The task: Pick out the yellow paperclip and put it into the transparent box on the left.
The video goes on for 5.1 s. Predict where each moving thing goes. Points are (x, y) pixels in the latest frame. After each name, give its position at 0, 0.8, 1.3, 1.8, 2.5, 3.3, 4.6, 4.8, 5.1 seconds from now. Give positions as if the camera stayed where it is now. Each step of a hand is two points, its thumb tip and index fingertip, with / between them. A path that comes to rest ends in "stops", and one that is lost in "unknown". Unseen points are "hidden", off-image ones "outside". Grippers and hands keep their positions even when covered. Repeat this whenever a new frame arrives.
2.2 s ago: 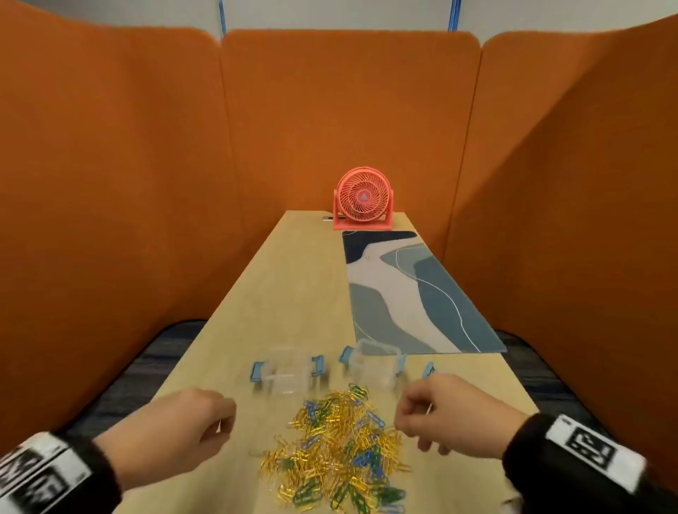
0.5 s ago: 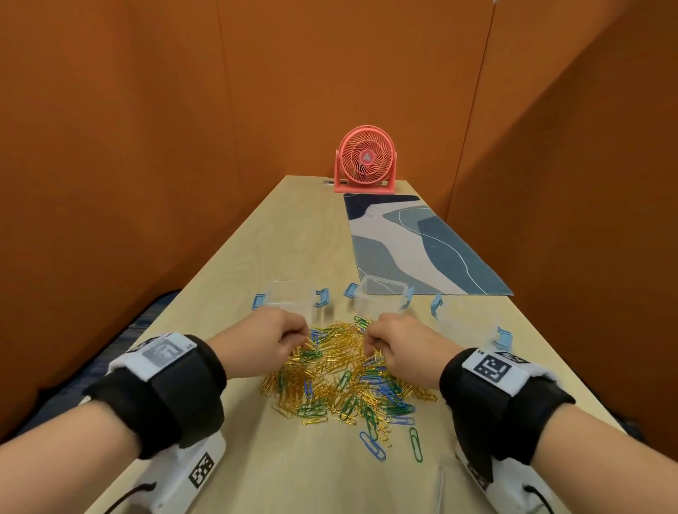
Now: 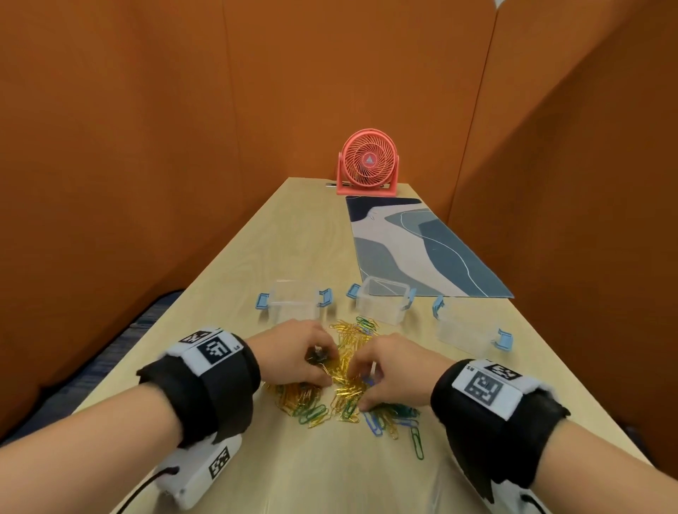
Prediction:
pile of mixed colored paperclips: (341, 382) (340, 402) (334, 402) (347, 405) (351, 409) (355, 409) (330, 415) (321, 413) (313, 417)
bunch of yellow paperclips: hidden hidden (324, 347) (387, 363) (384, 373) (393, 369) hidden hidden hidden
left hand: (337, 380)/(345, 353) (339, 406)/(349, 375) (326, 351)/(322, 355) (375, 340)/(383, 330) (329, 391)/(333, 384) (353, 381)/(357, 349) (282, 411)/(290, 384) (275, 396)/(289, 376) (293, 415)/(314, 392)
right hand: (351, 405)/(342, 371) (348, 385)/(348, 374) (362, 370)/(351, 361) (378, 321)/(350, 346) (386, 369)/(362, 361) (382, 349)/(377, 367) (341, 352)/(355, 374) (320, 377)/(321, 378) (334, 410)/(324, 381)

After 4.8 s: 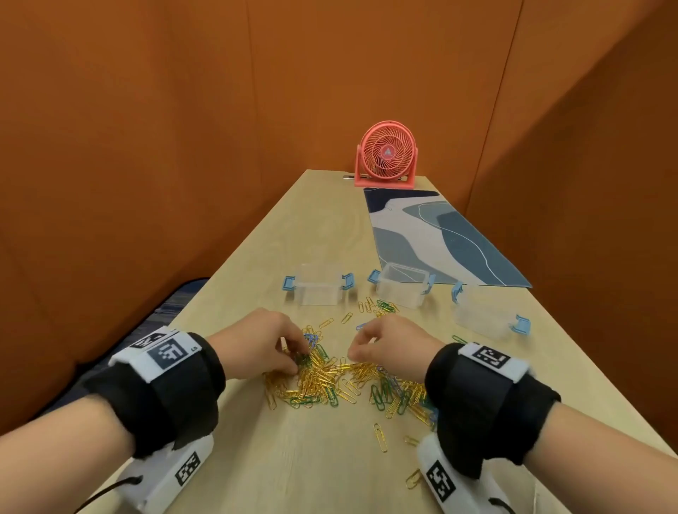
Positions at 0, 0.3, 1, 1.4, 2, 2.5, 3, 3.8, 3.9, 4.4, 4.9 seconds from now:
pile of mixed colored paperclips: (347, 382) (341, 384) (354, 390) (354, 396) (376, 390) stops
bunch of yellow paperclips: hidden hidden hidden (390, 342) (388, 347) (344, 315) (321, 265) hidden hidden hidden hidden
left hand: (304, 367)/(316, 350) (321, 384)/(339, 365) (327, 396)/(342, 362) (326, 374)/(328, 368) (357, 301)/(355, 323) (349, 305)/(358, 312) (325, 256)/(326, 257) (369, 316)/(384, 312) (361, 314)/(380, 313) (357, 304)/(377, 307) (357, 317)/(370, 302)
right hand: (346, 349)/(346, 351) (359, 381)/(348, 356) (383, 328)/(382, 341) (381, 321)/(378, 338) (378, 322)/(369, 337) (366, 302)/(351, 302) (425, 355)/(426, 353) (433, 403)/(426, 349) (442, 414)/(443, 367) (494, 451)/(475, 372) (486, 419)/(460, 347)

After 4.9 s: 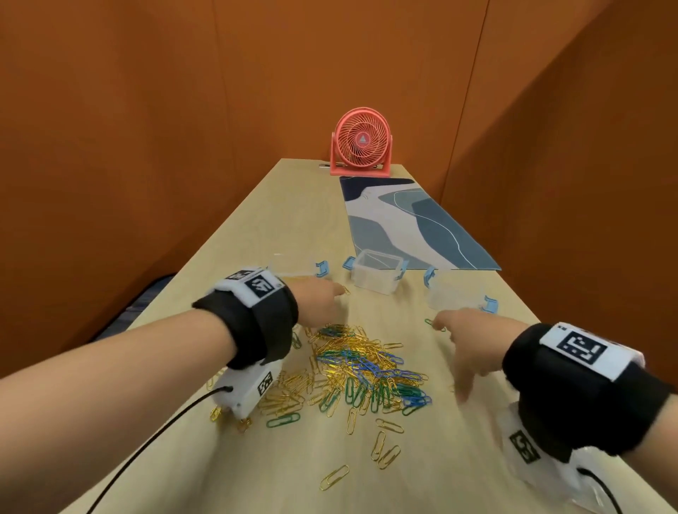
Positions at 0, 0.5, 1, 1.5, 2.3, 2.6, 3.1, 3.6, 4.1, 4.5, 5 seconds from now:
pile of mixed colored paperclips: (355, 373) (344, 372) (323, 375) (333, 377) (341, 381) (344, 385) (343, 386) (336, 384) (336, 384) (326, 384) (322, 382)
left hand: (331, 305)/(344, 289) (306, 327)/(320, 314) (295, 353)/(299, 335) (316, 354)/(313, 351) (323, 334)/(347, 327) (365, 337)/(366, 318) (348, 347)/(351, 341) (362, 292)/(365, 291) (317, 353)/(321, 337) (315, 371)/(324, 352) (314, 315)/(311, 317)
right hand: (456, 397)/(432, 329) (398, 415)/(374, 356) (349, 377)/(336, 359) (383, 342)/(370, 358) (353, 357)/(357, 334) (359, 354)/(363, 346) (362, 313)/(363, 316) (357, 324)/(347, 326) (363, 298)/(384, 314) (347, 366)/(344, 334) (370, 379)/(372, 332)

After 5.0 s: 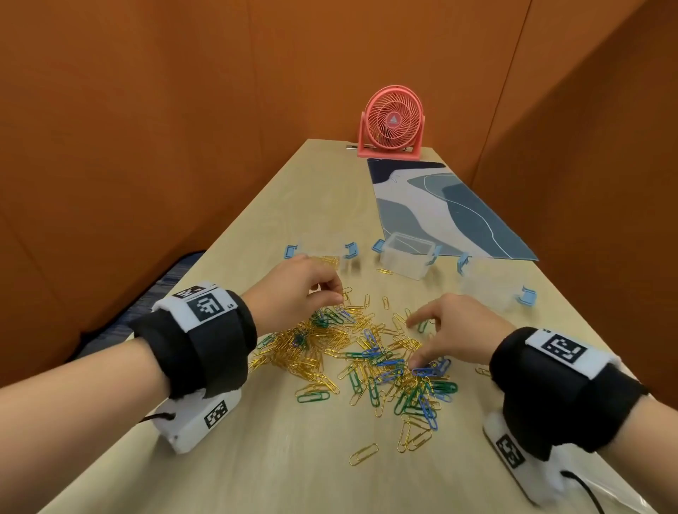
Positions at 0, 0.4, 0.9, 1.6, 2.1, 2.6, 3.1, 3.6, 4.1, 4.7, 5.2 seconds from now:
pile of mixed colored paperclips: (358, 360) (359, 358) (374, 366) (374, 366) (374, 366) (374, 366) (375, 349) (354, 344) (341, 347) (344, 356) (342, 362)
bunch of yellow paperclips: hidden hidden (367, 326) (313, 250) (324, 261) (324, 261) hidden hidden hidden hidden hidden
left hand: (345, 295)/(342, 297) (345, 295)/(351, 304) (370, 292)/(389, 328) (329, 250)/(331, 259) (317, 209)/(317, 218) (330, 292)/(342, 298) (376, 286)/(391, 287) (246, 305)/(243, 310) (324, 349)/(321, 300) (318, 309)/(319, 302) (303, 279)/(311, 297)
right hand: (400, 362)/(402, 316) (391, 346)/(398, 343) (379, 303)/(387, 311) (402, 368)/(413, 342) (394, 323)/(398, 318) (396, 319)/(384, 322) (400, 320)/(385, 324) (385, 428)/(370, 325) (341, 343)/(335, 299) (362, 319)/(362, 324) (343, 361)/(341, 337)

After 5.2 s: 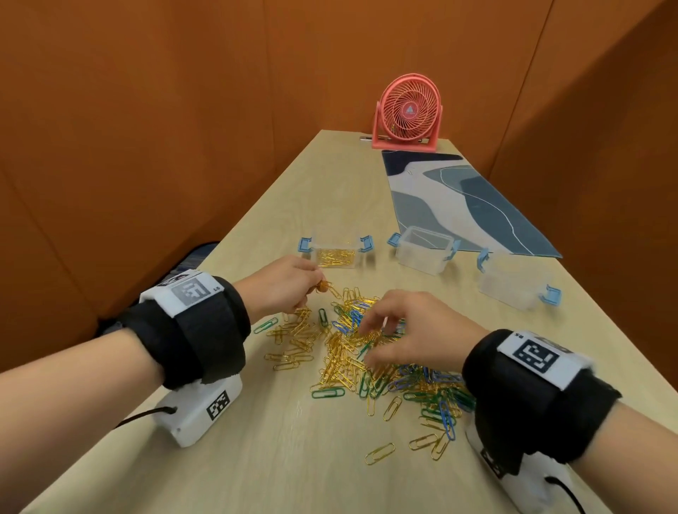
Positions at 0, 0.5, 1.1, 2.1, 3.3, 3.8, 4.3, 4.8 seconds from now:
transparent box with blue latches: (336, 250) (336, 250) (336, 250) (336, 250) (336, 250) (336, 250) (336, 250) (322, 252)
bunch of yellow paperclips: (336, 258) (336, 258) (336, 258) (336, 258) (336, 258) (336, 258) (336, 258) (323, 262)
bunch of yellow paperclips: hidden hidden hidden hidden (289, 268) (300, 237) (334, 256) hidden
left hand: (318, 272)/(325, 291) (351, 335)/(331, 330) (348, 355)/(344, 352) (315, 360)/(308, 290) (308, 261)/(296, 263) (312, 234)/(323, 248) (341, 205)/(343, 207) (295, 256)/(306, 254)
right hand: (358, 358)/(356, 333) (376, 331)/(368, 322) (356, 349)/(356, 335) (333, 391)/(321, 330) (362, 329)/(362, 332) (371, 317)/(363, 305) (379, 297)/(372, 299) (399, 296)/(383, 305)

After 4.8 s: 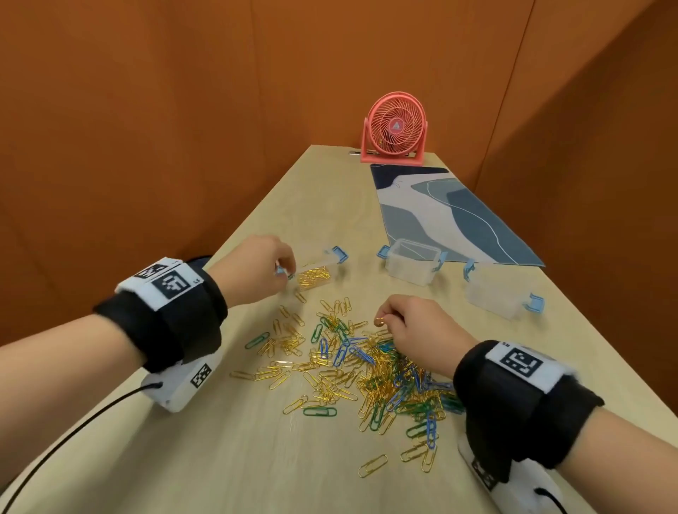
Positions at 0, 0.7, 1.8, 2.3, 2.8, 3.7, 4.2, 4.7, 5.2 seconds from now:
pile of mixed colored paperclips: (360, 367) (353, 375) (335, 386) (357, 382) (367, 384) (350, 377) (353, 378) (366, 388) (353, 392)
bunch of yellow paperclips: hidden hidden (278, 317) hidden hidden (295, 244) (314, 276) stops
left hand: (287, 271)/(297, 269) (307, 386)/(323, 330) (286, 309)/(307, 310) (341, 406)/(316, 360) (328, 343)/(323, 355) (299, 210)/(318, 239) (275, 306)/(265, 315) (311, 314)/(328, 312) (351, 336)/(366, 333)
right hand: (388, 308)/(373, 317) (382, 373)/(368, 377) (339, 384)/(330, 378) (363, 321)/(361, 326) (353, 325)/(345, 329) (344, 394)/(350, 359) (354, 387)/(359, 347) (393, 330)/(396, 326) (364, 401)/(361, 371)

